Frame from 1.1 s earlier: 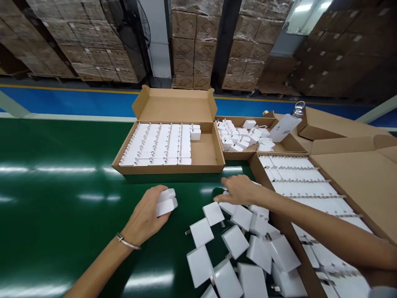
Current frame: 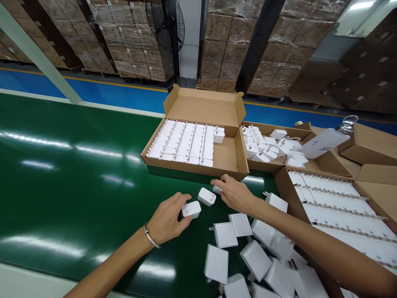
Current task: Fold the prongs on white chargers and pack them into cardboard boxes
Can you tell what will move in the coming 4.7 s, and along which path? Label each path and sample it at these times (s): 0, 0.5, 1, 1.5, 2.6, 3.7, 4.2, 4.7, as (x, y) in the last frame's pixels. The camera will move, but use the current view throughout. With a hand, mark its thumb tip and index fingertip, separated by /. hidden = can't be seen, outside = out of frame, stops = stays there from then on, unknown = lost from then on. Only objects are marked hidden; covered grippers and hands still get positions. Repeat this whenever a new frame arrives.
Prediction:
white charger: (191, 209) (207, 220) (209, 213) (193, 202) (221, 154) stops
white charger: (207, 196) (201, 203) (207, 202) (207, 196) (222, 148) stops
white charger: (218, 190) (220, 190) (208, 191) (215, 186) (222, 144) stops
white charger: hidden hidden hidden hidden hidden (192, 199) (199, 221) (187, 219)
white charger: hidden hidden hidden hidden hidden (245, 196) (205, 210) (193, 207)
left hand: (188, 214)/(192, 203) (208, 225)/(202, 192) (192, 219)/(195, 192) (204, 210)/(195, 183) (180, 184)/(179, 183) (193, 200)/(193, 197) (189, 226)/(195, 214) (188, 221)/(197, 203)
right hand: (224, 192)/(212, 184) (224, 195)/(212, 185) (211, 228)/(200, 187) (214, 181)/(192, 188) (223, 157)/(218, 136) (252, 207)/(237, 185) (233, 215)/(216, 201) (234, 202)/(233, 192)

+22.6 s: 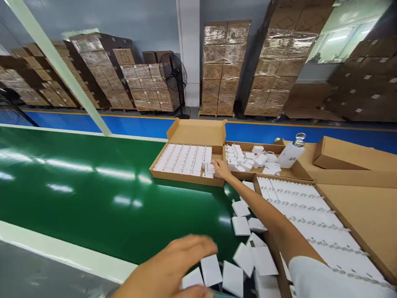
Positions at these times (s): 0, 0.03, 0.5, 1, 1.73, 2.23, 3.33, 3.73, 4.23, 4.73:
white charger: (211, 270) (211, 270) (192, 225) (199, 221) (197, 226) hidden (171, 242) (191, 242) (200, 242) (185, 245)
white charger: (192, 279) (192, 279) (188, 245) (193, 250) (167, 244) (177, 252) (169, 253) (194, 250) (201, 252) (175, 258)
white charger: hidden hidden hidden hidden hidden hidden (236, 211) (189, 229) (196, 230) (191, 229)
right hand: (214, 160)/(211, 165) (214, 160)/(211, 164) (214, 178)/(212, 167) (205, 174)/(204, 161) (203, 233)/(190, 223) unknown

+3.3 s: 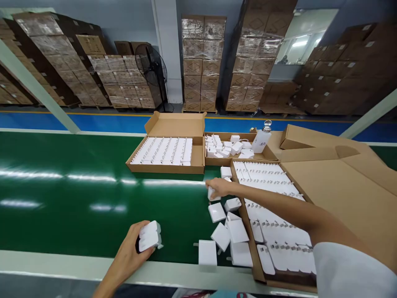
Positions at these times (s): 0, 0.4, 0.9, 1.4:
white charger: (150, 230) (171, 226) (179, 225) (159, 225)
white charger: (149, 241) (174, 234) (181, 234) (150, 239)
white charger: (214, 193) (168, 215) (175, 214) (165, 210)
left hand: (151, 242)/(151, 223) (173, 234)/(161, 210) (176, 242)/(167, 216) (166, 236)/(129, 220)
right hand: (211, 198)/(207, 188) (167, 219)/(164, 210) (181, 247)/(163, 215) (169, 205)/(149, 224)

